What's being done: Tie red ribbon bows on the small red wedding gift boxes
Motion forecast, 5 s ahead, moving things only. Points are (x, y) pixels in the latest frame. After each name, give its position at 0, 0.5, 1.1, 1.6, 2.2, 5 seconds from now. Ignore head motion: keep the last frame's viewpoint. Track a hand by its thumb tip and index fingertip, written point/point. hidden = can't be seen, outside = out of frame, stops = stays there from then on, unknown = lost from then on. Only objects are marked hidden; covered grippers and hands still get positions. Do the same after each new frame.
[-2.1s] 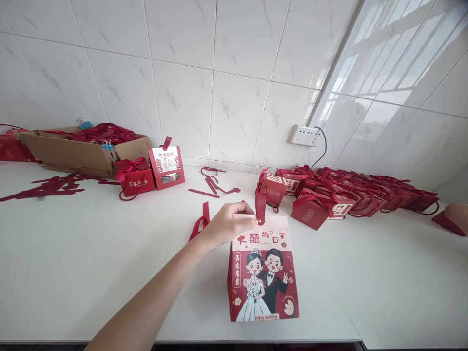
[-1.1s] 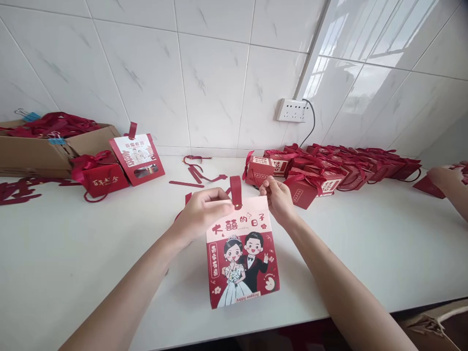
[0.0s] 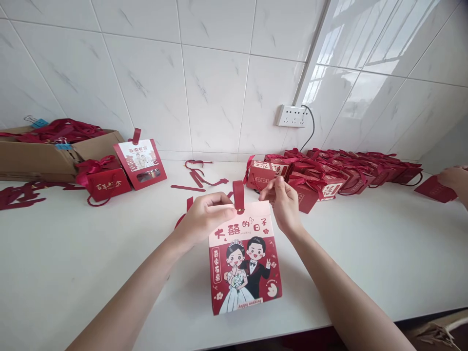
left hand: (238, 211)/(230, 216) (238, 210)/(232, 214) (238, 211)/(233, 214) (237, 211)/(233, 215) (237, 211)/(231, 215) (244, 231)/(249, 243)
right hand: (279, 174)/(270, 192) (256, 186)/(267, 186) (267, 179)/(254, 193) (255, 187)/(261, 193) (268, 178)/(259, 185) unknown

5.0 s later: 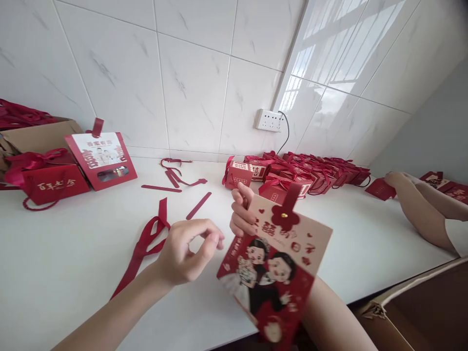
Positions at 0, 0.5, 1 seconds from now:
left hand: (215, 233)/(220, 246) (211, 203)/(209, 209) (212, 203)/(210, 213)

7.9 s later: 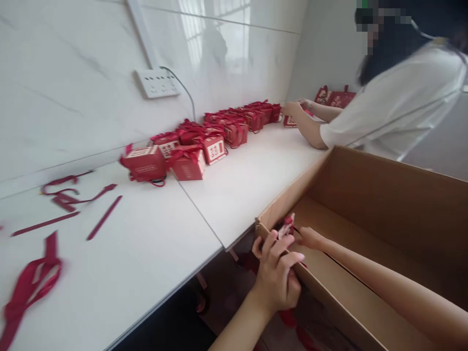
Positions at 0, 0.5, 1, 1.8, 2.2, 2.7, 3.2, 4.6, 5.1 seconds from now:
red gift box with white flap and clear window: hidden outside outside outside outside (99, 235) (87, 255) (86, 257) (82, 260)

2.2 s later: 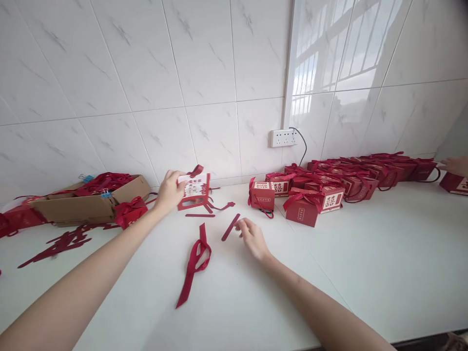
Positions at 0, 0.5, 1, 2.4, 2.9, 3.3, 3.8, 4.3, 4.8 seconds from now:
red gift box with white flap and clear window: (193, 192) (243, 237) (237, 248) (240, 250) stops
left hand: (184, 181)/(187, 177) (235, 225)/(233, 208) (230, 223)/(221, 213) (233, 225)/(233, 227) (233, 226)/(231, 233) (233, 224)/(230, 232) (232, 224)/(230, 231) (231, 222)/(226, 224) (231, 225)/(228, 223)
right hand: (241, 218)/(235, 228) (251, 218)/(252, 209) (240, 224)/(242, 221) (232, 218)/(240, 225) (235, 214)/(240, 225) (258, 202)/(256, 207) (263, 206)/(254, 207) (241, 224)/(240, 209) (240, 227)/(245, 211)

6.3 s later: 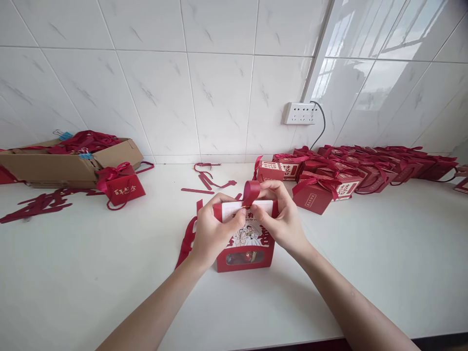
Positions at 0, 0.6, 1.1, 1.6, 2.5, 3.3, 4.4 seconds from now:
left hand: (244, 208)/(235, 209) (247, 210)/(231, 217) (246, 207)/(232, 217) (242, 206)/(231, 218) (245, 206)/(232, 216) (250, 211)/(239, 214) (251, 208)/(234, 221)
right hand: (253, 205)/(259, 191) (253, 205)/(259, 194) (253, 209)/(258, 194) (247, 209)/(258, 191) (250, 208)/(260, 196) (252, 198)/(250, 198) (253, 198)/(254, 203)

